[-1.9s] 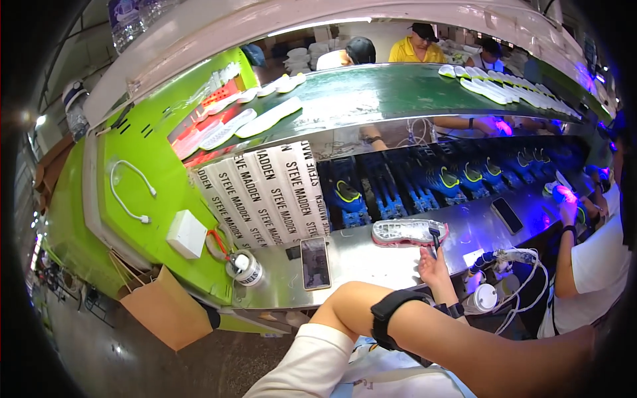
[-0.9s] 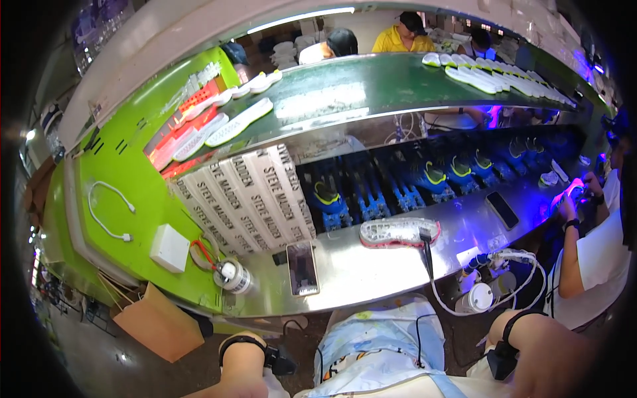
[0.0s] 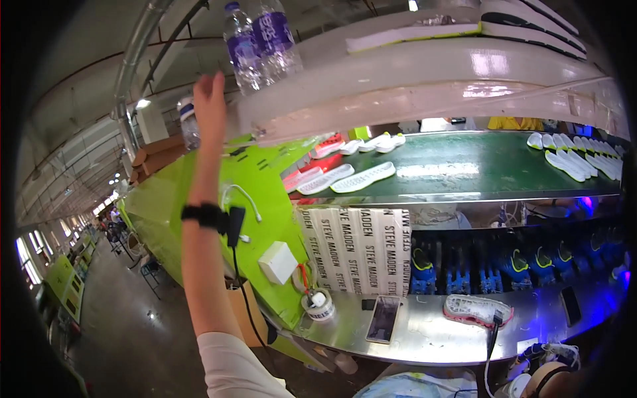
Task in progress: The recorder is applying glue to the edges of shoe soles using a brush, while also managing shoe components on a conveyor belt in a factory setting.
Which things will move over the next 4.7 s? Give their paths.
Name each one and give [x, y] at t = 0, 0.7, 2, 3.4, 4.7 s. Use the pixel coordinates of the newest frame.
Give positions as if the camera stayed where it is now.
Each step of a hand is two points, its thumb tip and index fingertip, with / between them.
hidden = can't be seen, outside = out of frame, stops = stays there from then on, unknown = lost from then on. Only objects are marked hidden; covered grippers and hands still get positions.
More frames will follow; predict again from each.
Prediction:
clear water bottle with purple label: [243, 52] [164, 168] [426, 366] [344, 335] [320, 332]
blue-purple bottle cap: [232, 6] hidden [460, 374] [495, 334] [504, 334]
left hand: [219, 76]/[213, 77] [169, 166]/[186, 144] [409, 397]/[426, 360] [348, 325]/[328, 313] [305, 302]/[297, 297]

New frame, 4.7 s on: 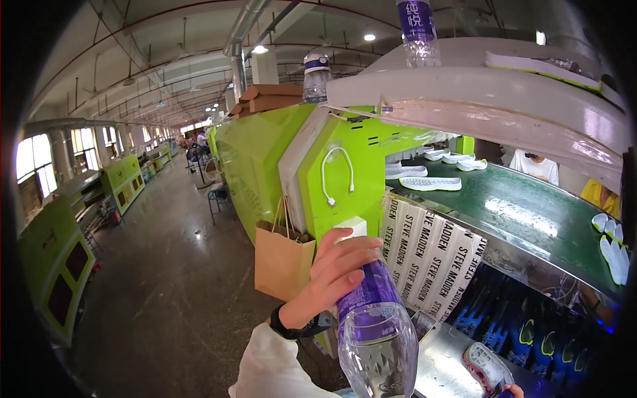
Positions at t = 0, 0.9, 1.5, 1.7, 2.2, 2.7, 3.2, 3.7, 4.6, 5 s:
clear water bottle with purple label: [372, 310] [379, 306] [380, 303] [379, 302] [377, 300] [383, 328] [400, 397] outside [294, 41] [392, 20]
blue-purple bottle cap: [506, 394] [508, 393] [509, 389] [509, 388] [509, 385] [491, 369] [453, 392] outside [212, 14] outside
left hand: [369, 278]/[368, 270] [377, 267]/[374, 262] [381, 259]/[374, 255] [379, 258]/[372, 254] [376, 258]/[371, 254] [393, 320]/[390, 294] outside/[406, 383] [356, 394]/outside [320, 46]/[297, 48] [399, 30]/[377, 34]
right hand: outside/[510, 389] outside/[515, 388] [509, 397]/[522, 383] outside/[513, 383] [503, 392]/[517, 374] [490, 384]/[493, 355] [447, 397]/[457, 376] outside/[453, 385] [502, 367]/[502, 358] [505, 387]/[507, 378]

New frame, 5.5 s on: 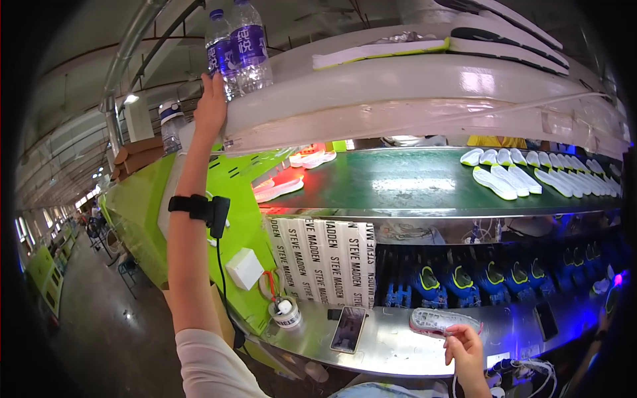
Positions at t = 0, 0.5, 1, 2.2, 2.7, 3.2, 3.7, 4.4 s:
left hand: [218, 74]/[205, 78] [304, 274]/[294, 244] [412, 388]/[418, 384] outside [402, 392]/[398, 391] [401, 393]/[400, 389] [402, 393]/[402, 389] [440, 332]/[444, 330]

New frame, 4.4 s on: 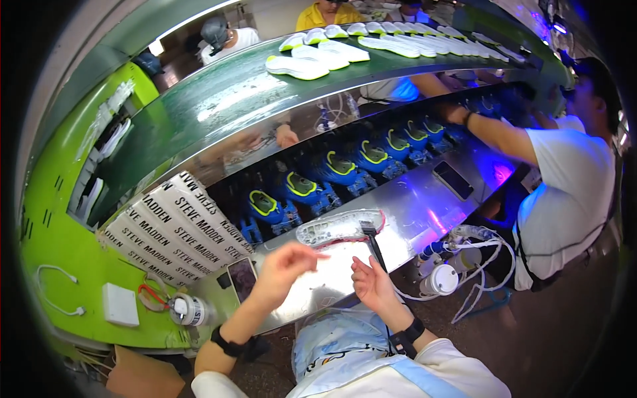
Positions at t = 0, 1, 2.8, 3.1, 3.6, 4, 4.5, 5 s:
left hand: [311, 263]/[315, 258] [305, 302]/[312, 297] [281, 289]/[292, 280] [289, 291]/[298, 280] [297, 291]/[303, 278] [272, 288]/[278, 276] [285, 289]/[291, 277] [287, 289]/[294, 277]
right hand: [367, 261]/[353, 259] [330, 299]/[326, 300] [322, 296]/[318, 289] [324, 295]/[324, 288] [328, 294]/[332, 292] [345, 279]/[347, 276] [320, 292]/[319, 287] [327, 289]/[328, 285]

